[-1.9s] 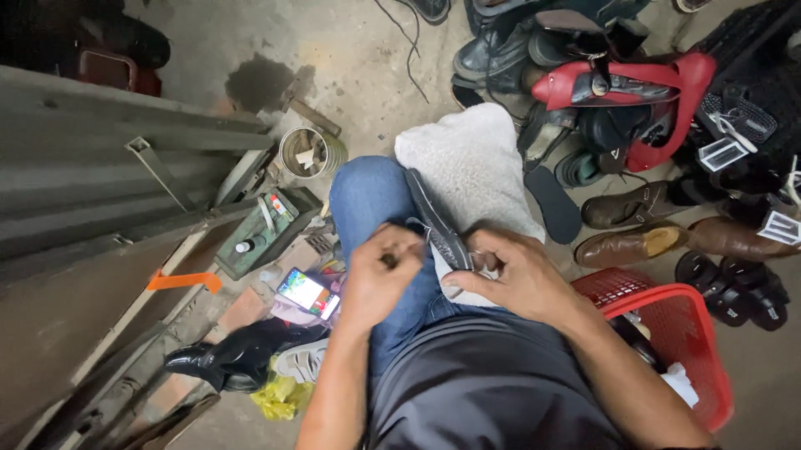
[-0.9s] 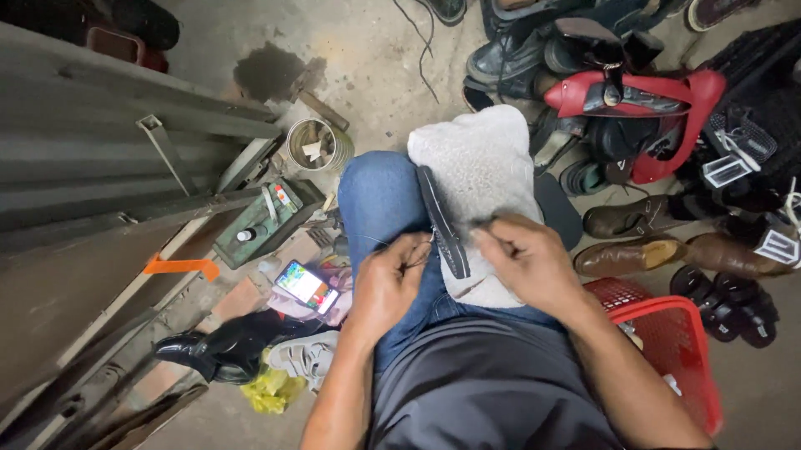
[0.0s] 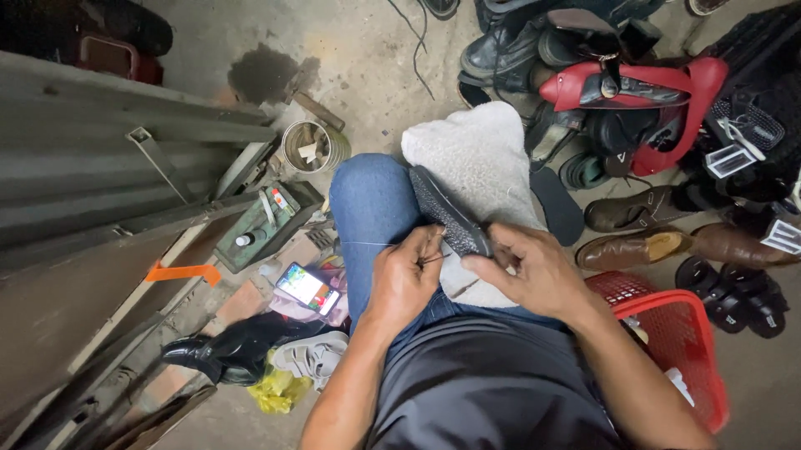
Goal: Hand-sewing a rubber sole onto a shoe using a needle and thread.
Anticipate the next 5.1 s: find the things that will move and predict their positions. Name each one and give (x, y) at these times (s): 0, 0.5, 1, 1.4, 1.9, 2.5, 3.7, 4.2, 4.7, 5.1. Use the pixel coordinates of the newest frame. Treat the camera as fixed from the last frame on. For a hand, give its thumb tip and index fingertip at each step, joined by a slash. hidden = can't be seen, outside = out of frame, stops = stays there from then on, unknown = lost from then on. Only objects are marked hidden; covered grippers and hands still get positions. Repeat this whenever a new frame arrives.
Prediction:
black sandal with white-dotted rubber sole: (449, 215) (470, 203) (466, 205) (465, 205) (464, 206) (463, 209) (425, 232) (425, 232) (425, 232) (433, 229)
wooden-handled sewing awl: (423, 260) (418, 223) (441, 240) (443, 240) (445, 241) hidden (357, 270) (357, 270) (403, 252) (402, 257)
white sewing thread: (382, 245) (392, 241) (402, 237) (402, 237) (402, 237) (402, 237) (365, 245) (369, 241) (448, 238) (383, 237)
left hand: (436, 246)/(444, 235) (417, 253)/(424, 225) (445, 258)/(459, 238) (446, 256)/(462, 238) (445, 258)/(462, 238) (432, 263)/(455, 244) unknown
right hand: (470, 261)/(501, 264) (509, 232)/(518, 259) (504, 236)/(513, 259) (504, 235)/(516, 263) (502, 235)/(514, 262) (495, 242)/(504, 248) (467, 272)/(453, 277) (453, 249)/(443, 235) (464, 260)/(451, 226) (468, 257)/(453, 218)

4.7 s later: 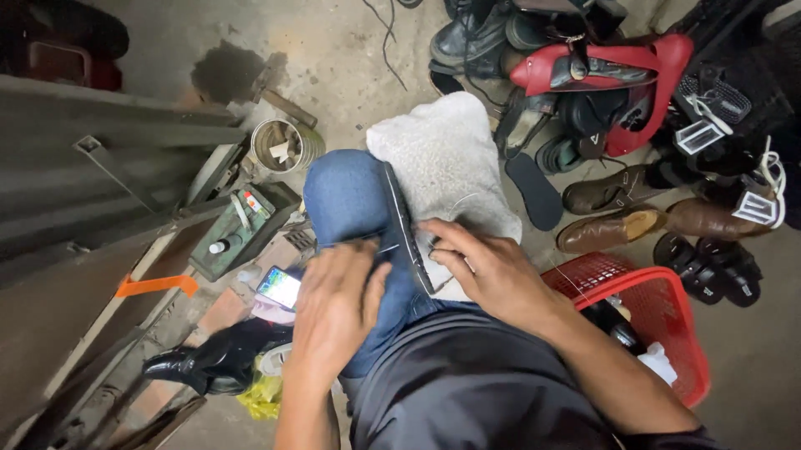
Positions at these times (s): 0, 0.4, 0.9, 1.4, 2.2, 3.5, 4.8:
black sandal with white-dotted rubber sole: (407, 228) (409, 229) (405, 229) (407, 223) (444, 199) (440, 201) (439, 206)
wooden-handled sewing awl: (378, 254) (380, 259) (356, 270) (381, 272) (426, 253) (412, 251) (231, 300)
white sewing thread: (422, 238) (355, 240) (365, 239) (353, 238) (375, 231) (354, 238) (366, 227)
left hand: (386, 270)/(374, 245) (408, 266)/(382, 261) (382, 267)/(359, 282) (408, 258)/(413, 265) (429, 230)/(430, 227) (436, 234)/(429, 242) (247, 266)/(230, 256)
right hand: (441, 258)/(426, 224) (444, 255)/(427, 217) (468, 252)/(462, 263) (417, 286)/(421, 222) (497, 206)/(504, 239) (488, 214)/(496, 240) (488, 217)/(494, 239)

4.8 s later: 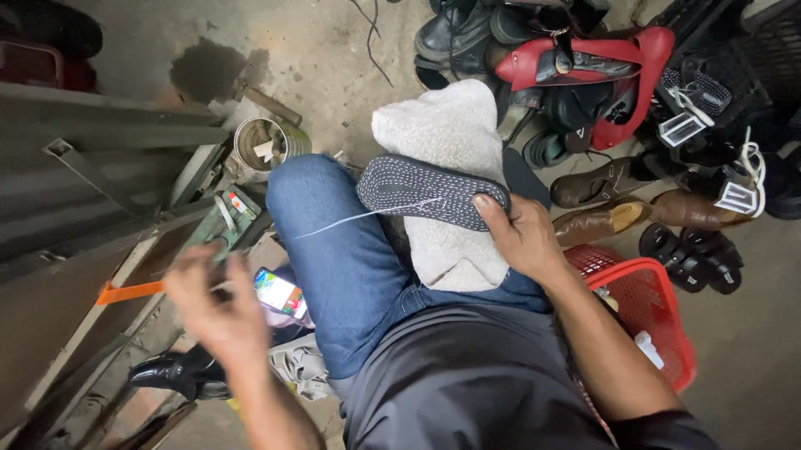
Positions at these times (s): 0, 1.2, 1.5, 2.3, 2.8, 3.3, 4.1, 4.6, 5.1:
wooden-handled sewing awl: (222, 294) (427, 253) (428, 254) (424, 254) (422, 253) (422, 252) (386, 209) (408, 215) (426, 225)
left hand: (237, 258)/(220, 247) (438, 229)/(445, 216) (436, 230)/(446, 217) (436, 235)/(446, 220) (436, 236)/(446, 220) (436, 237)/(447, 220) (378, 230)/(389, 207) (396, 239)/(405, 210) (421, 250)/(436, 226)
right hand: (483, 202)/(488, 225) (616, 153)/(595, 174) (507, 223)/(493, 199) (470, 217)/(459, 202) (557, 208)/(524, 183) (495, 222)/(511, 243) (472, 228)/(479, 233) stops

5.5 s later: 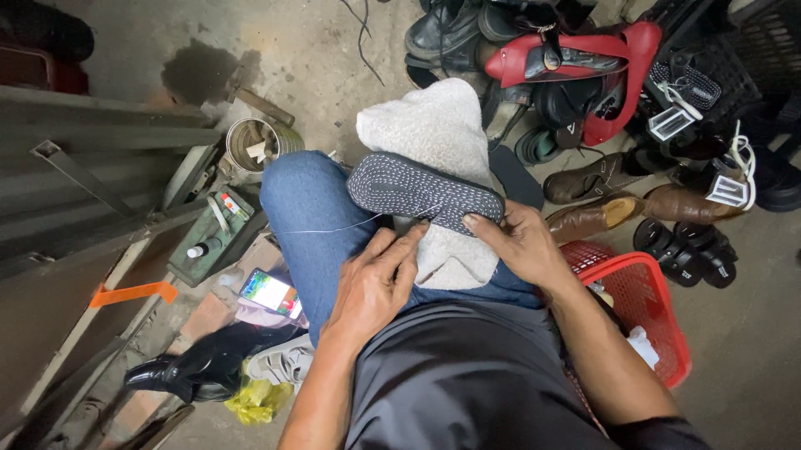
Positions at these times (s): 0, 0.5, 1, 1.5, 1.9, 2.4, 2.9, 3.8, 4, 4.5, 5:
black sandal with white-dotted rubber sole: (425, 194) (423, 194) (406, 198) (384, 210) (384, 210) (384, 210) (384, 210) (390, 201) (392, 201) (396, 198) (388, 207)
wooden-handled sewing awl: (419, 226) hidden hidden hidden hidden hidden (312, 261) (372, 258) (379, 276) (372, 240) (208, 282)
white sewing thread: (344, 229) (344, 229) (344, 229) (344, 229) (397, 213) (397, 218) (356, 231) (344, 220) (345, 221) (324, 221) (325, 241)
left hand: (408, 249)/(428, 227) (405, 254)/(425, 230) (388, 235)/(413, 224) (371, 229)/(373, 237) (374, 228)/(370, 246) (377, 230)/(375, 248) (350, 261)/(314, 273) (392, 255)/(393, 242) (396, 260)/(404, 267) (389, 222)/(389, 225) (209, 261)/(214, 294)
right hand: (466, 226)/(473, 234) (462, 228)/(473, 241) (419, 240)/(441, 241) (420, 219)/(409, 195) (422, 235)/(410, 214) (420, 232)/(405, 226) (415, 236)/(406, 190) (410, 253)/(413, 200) (417, 244)/(428, 234) (429, 248)/(440, 238) (492, 180)/(509, 176)

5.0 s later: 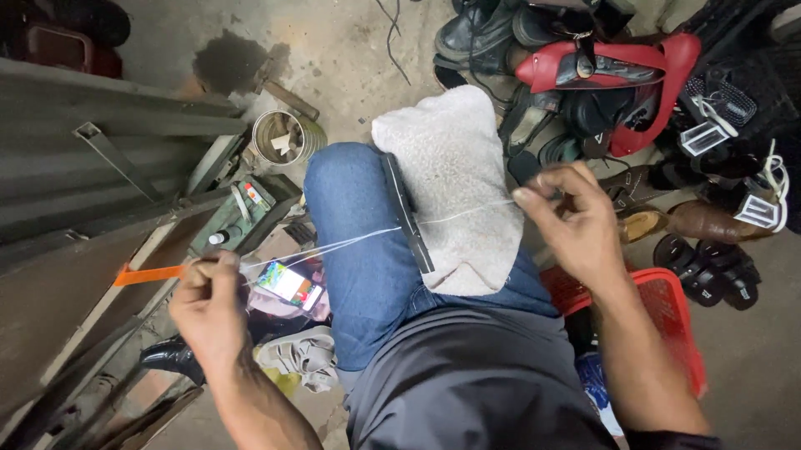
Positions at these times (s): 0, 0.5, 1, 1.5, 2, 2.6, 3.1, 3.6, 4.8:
black sandal with white-dotted rubber sole: (408, 214) (408, 214) (409, 211) (427, 206) (441, 196) (440, 192) (441, 192) (438, 199) (407, 202)
wooden-handled sewing awl: (225, 278) (384, 252) (380, 257) (413, 257) (336, 250) (442, 227) (442, 223) hidden (355, 244)
white sewing thread: (344, 244) (352, 241) (339, 241) (360, 240) (400, 218) (366, 212) (366, 212) (366, 212) (438, 220)
left hand: (227, 257)/(230, 290) (400, 255)/(397, 243) (393, 263)/(403, 244) (422, 253)/(432, 240) (350, 238)/(359, 227) (427, 251)/(448, 226) (427, 247)/(451, 223) (421, 251)/(443, 242) unknown
right hand: (516, 194)/(533, 191) (446, 234)/(453, 236) (416, 270)/(430, 208) (458, 246)/(500, 261) (475, 230)/(496, 249) (481, 225)/(488, 239) (481, 227)/(486, 235) (461, 238)/(475, 245) (481, 224)/(470, 216)

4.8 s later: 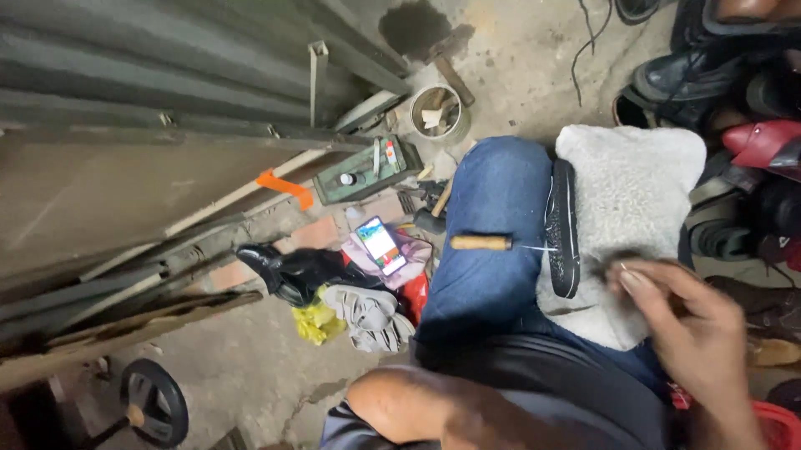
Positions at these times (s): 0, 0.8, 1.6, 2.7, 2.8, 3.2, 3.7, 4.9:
black sandal with white-dotted rubber sole: (562, 229) (573, 231) (552, 239) (570, 232) (577, 236) (588, 232) stops
wooden-handled sewing awl: (488, 243) (474, 246) (482, 270) (529, 285) (539, 297) (553, 271) (543, 268) (558, 274)
white sewing thread: (601, 261) hidden (516, 250) (570, 300) (575, 305) (578, 257) hidden (491, 241)
right hand: (634, 286)/(625, 273) (605, 298)/(605, 255) (610, 307)/(600, 309) (577, 293)/(596, 269) (592, 284)/(599, 299) (625, 272)/(624, 301) (626, 273)/(623, 302) (624, 293)/(647, 328)

